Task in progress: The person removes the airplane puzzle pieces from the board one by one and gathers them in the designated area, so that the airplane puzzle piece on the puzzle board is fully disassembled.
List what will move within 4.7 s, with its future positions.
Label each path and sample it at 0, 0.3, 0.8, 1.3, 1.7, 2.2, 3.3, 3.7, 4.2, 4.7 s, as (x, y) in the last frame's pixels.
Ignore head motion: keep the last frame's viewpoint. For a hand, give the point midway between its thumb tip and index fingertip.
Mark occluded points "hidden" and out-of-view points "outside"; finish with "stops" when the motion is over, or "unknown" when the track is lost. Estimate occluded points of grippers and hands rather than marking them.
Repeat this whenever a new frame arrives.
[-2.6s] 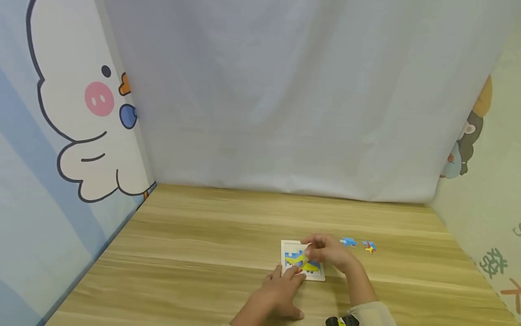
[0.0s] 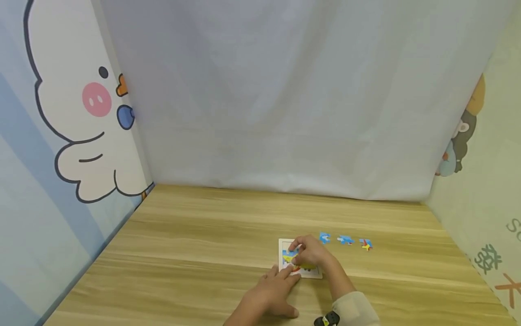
blue puzzle piece with yellow wing: (289, 255) (289, 255) (289, 255) (294, 250) (305, 248) (319, 247) (327, 251) stops
right hand: (287, 251) (286, 248) (288, 247) (293, 243) (303, 240) (316, 241) (323, 243) (322, 244) (323, 245) (317, 243)

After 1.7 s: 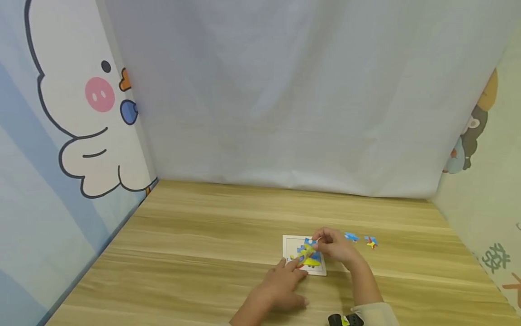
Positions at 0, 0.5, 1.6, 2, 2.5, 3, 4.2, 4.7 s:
blue puzzle piece with yellow wing: (310, 245) (324, 245) (332, 249) stops
right hand: (307, 238) (320, 238) (327, 241) (326, 241) (327, 242) (322, 240) (298, 248) (299, 245)

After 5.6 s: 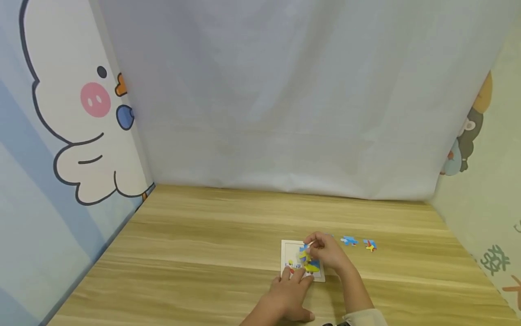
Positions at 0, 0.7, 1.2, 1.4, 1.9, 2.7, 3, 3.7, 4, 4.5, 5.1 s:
yellow and blue fuselage puzzle piece: (305, 254) (317, 253) (324, 254) (329, 256) (342, 257) (351, 257) stops
right hand: (301, 242) (311, 242) (318, 241) (323, 244) (336, 246) (347, 247) (346, 246) (348, 246) (348, 246) (343, 242) (327, 243)

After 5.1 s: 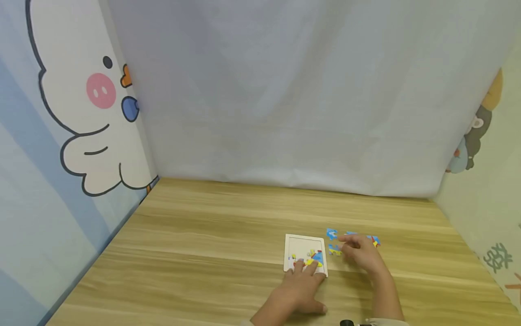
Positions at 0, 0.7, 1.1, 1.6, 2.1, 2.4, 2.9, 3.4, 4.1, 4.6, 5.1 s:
blue puzzle piece with red corner and yellow tab: (317, 255) (317, 255) (318, 256) (318, 256) (317, 254) (317, 255) (318, 253) (332, 253) (349, 255) (362, 260) (373, 257)
right hand: (331, 239) (316, 245) (315, 249) (314, 251) (315, 248) (314, 246) (315, 243) (326, 242) (343, 243) (357, 248) (369, 248)

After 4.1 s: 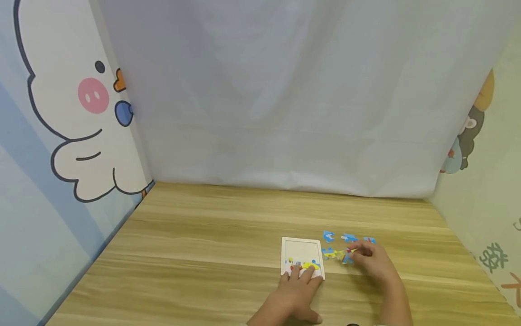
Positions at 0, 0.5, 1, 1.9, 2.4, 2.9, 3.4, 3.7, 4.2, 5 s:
blue puzzle piece with red corner and yellow tab: (345, 257) (358, 262) (370, 259) stops
right hand: (339, 246) (353, 249) (366, 249) (371, 249) (370, 248) (364, 245) (347, 240) (331, 240) (308, 238) (290, 242)

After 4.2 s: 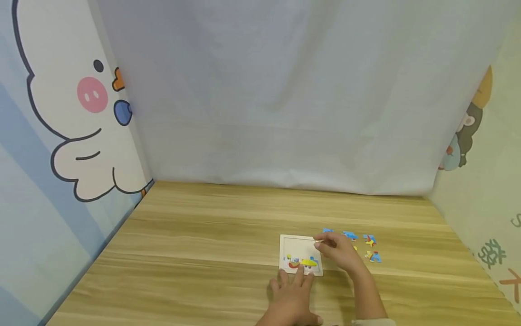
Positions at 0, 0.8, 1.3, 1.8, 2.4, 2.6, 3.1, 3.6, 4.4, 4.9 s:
white puzzle piece with red airplane nose: (291, 263) (291, 263) (291, 263) (291, 263) (291, 262) (290, 261) (292, 256) (297, 257) (320, 258) (326, 260)
right hand: (308, 237) (291, 240) (290, 245) (287, 250) (288, 250) (288, 249) (289, 245) (293, 245) (316, 246) (322, 248)

